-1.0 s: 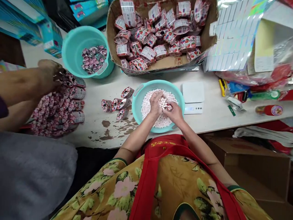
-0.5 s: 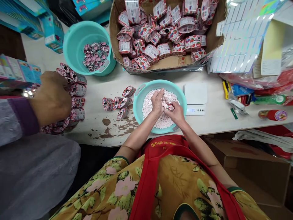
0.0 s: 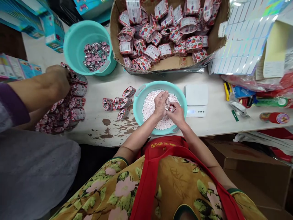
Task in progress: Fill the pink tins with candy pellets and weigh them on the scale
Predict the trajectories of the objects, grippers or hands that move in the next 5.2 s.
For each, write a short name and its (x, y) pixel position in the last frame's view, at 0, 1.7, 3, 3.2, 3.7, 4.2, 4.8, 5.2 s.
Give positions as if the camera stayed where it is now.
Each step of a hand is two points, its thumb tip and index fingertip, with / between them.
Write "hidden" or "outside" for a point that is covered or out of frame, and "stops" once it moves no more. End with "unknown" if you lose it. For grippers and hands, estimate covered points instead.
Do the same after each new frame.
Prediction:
pink strawberry-print tin: (170, 108) (197, 95) stops
pink strawberry-print tin: hidden hidden (168, 113) (168, 112) (169, 110) (170, 108) (171, 109) (197, 122)
right hand: (166, 111)/(167, 105) (202, 99)/(209, 91) (166, 117)/(165, 110) (165, 115)/(166, 109) (165, 113)/(167, 106) (166, 111)/(168, 105) (166, 111)/(168, 105) (192, 123)/(198, 117)

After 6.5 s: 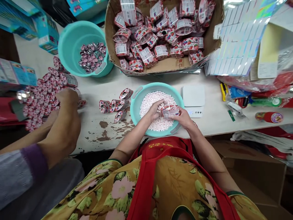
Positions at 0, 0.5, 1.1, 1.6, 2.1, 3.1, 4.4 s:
pink strawberry-print tin: (169, 111) (200, 97) (195, 96) stops
pink strawberry-print tin: (147, 57) (148, 54) (161, 95) (172, 120) (169, 116) (168, 111) (174, 118)
left hand: (164, 98)/(164, 103) (156, 69)/(153, 65) (166, 90)/(164, 89) (167, 115)/(165, 112) (161, 106)/(158, 108) (168, 92)/(165, 100) unknown
right hand: (167, 116)/(170, 109) (194, 100)/(202, 97) (180, 114)/(189, 101) (167, 125)/(173, 117) (165, 119)/(166, 112) (164, 114)/(166, 109) (170, 121)/(173, 114)

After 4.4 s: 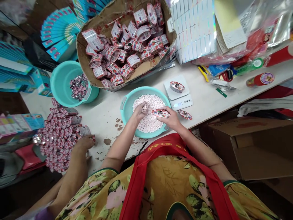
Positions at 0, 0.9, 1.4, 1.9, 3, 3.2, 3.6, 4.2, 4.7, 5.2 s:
pink strawberry-print tin: (177, 87) (177, 87) (177, 87) (167, 79) (113, 121) stops
pink strawberry-print tin: (185, 114) (185, 114) (185, 114) (185, 114) (185, 113) (186, 111) (184, 106) (198, 109) (201, 110) (202, 112)
pink strawberry-print tin: (161, 113) (196, 111) (206, 109) (192, 97) (178, 85) stops
right hand: (157, 117)/(159, 110) (191, 112)/(195, 108) (200, 110)/(206, 105) (187, 98)/(192, 92) (182, 114)/(186, 110) (182, 113)/(186, 107) (179, 109)/(184, 102) (193, 110)/(198, 106) (194, 111)/(200, 107) (195, 112)/(201, 109)

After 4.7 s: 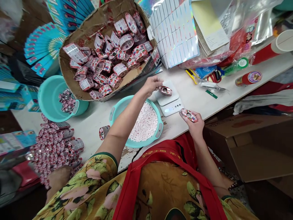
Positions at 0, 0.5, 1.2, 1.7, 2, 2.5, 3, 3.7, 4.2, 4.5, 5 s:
pink strawberry-print tin: (189, 115) (191, 117) (190, 116) (191, 116) (190, 116) (189, 114) (189, 113) (187, 112) (171, 96) (165, 89) (165, 90)
pink strawberry-print tin: (165, 90) (165, 90) (165, 90) (165, 90) (165, 90) (165, 90) (165, 90) (168, 91) (109, 99) (106, 116) (104, 117)
left hand: (163, 84)/(162, 82) (167, 88)/(165, 89) (164, 91)/(167, 88) (157, 81)/(155, 84) (162, 88)/(161, 90) (164, 90)/(167, 89) (158, 84)/(160, 85) (169, 92)/(167, 91) (111, 103)/(109, 106) (106, 119)/(105, 120) (100, 117)/(95, 113)
right hand: (183, 116)/(189, 112) (185, 117)/(191, 113) (184, 117)/(190, 113) (185, 117)/(191, 113) (185, 117)/(190, 112) (183, 115)/(189, 110) (183, 114)/(190, 110) (182, 113)/(188, 109) (167, 98)/(172, 92) (162, 93)/(168, 84) (170, 101)/(175, 96)

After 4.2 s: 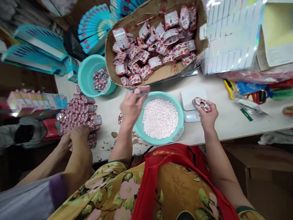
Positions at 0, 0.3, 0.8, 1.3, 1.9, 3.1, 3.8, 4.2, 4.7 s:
pink strawberry-print tin: (202, 105) (196, 96) stops
pink strawberry-print tin: (142, 92) (128, 105) (128, 106) hidden hidden hidden hidden hidden hidden
pink strawberry-print tin: (146, 72) (146, 72) (146, 72) (146, 72) hidden (186, 127) (167, 124) (167, 122) (167, 121)
left hand: (143, 96)/(140, 98) (128, 107)/(127, 108) (124, 104)/(121, 100) (131, 84)/(129, 81) unknown
right hand: (196, 106)/(203, 101) (191, 99)/(201, 92) (198, 110)/(205, 106) (201, 111)/(207, 108) (204, 122)/(209, 116) (180, 129)/(187, 122) (163, 127)/(165, 121) (162, 125)/(165, 119) (163, 124)/(165, 118)

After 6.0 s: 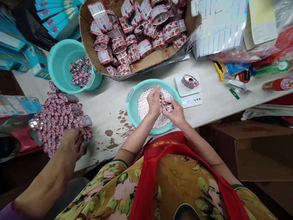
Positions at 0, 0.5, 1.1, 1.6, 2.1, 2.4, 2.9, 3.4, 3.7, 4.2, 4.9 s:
pink strawberry-print tin: (190, 81) (190, 81) (190, 81) (190, 81) (190, 81) (190, 81) (190, 81) (192, 84) (184, 72) (119, 110) (126, 107)
pink strawberry-print tin: (168, 107) (176, 108) (208, 108) (211, 108) (215, 110) (214, 111) (214, 110) (214, 110) (206, 96) (192, 82) (192, 82)
left hand: (159, 83)/(161, 95) (155, 91)/(154, 96) (194, 80)/(192, 82) (192, 83)/(191, 81) (192, 67)/(187, 72) (195, 76)/(190, 79) (194, 82)/(191, 82) (190, 83)/(188, 83) (177, 78)/(176, 78) (120, 110)/(118, 113) (187, 83)/(184, 84)
right hand: (163, 110)/(164, 103) (172, 112)/(175, 104) (203, 109)/(207, 105) (206, 109)/(210, 104) (210, 110)/(215, 106) (209, 111)/(215, 107) (209, 111)/(214, 107) (209, 110)/(214, 106) (200, 97)/(206, 92) (202, 87)/(208, 82) (214, 104)/(216, 102)

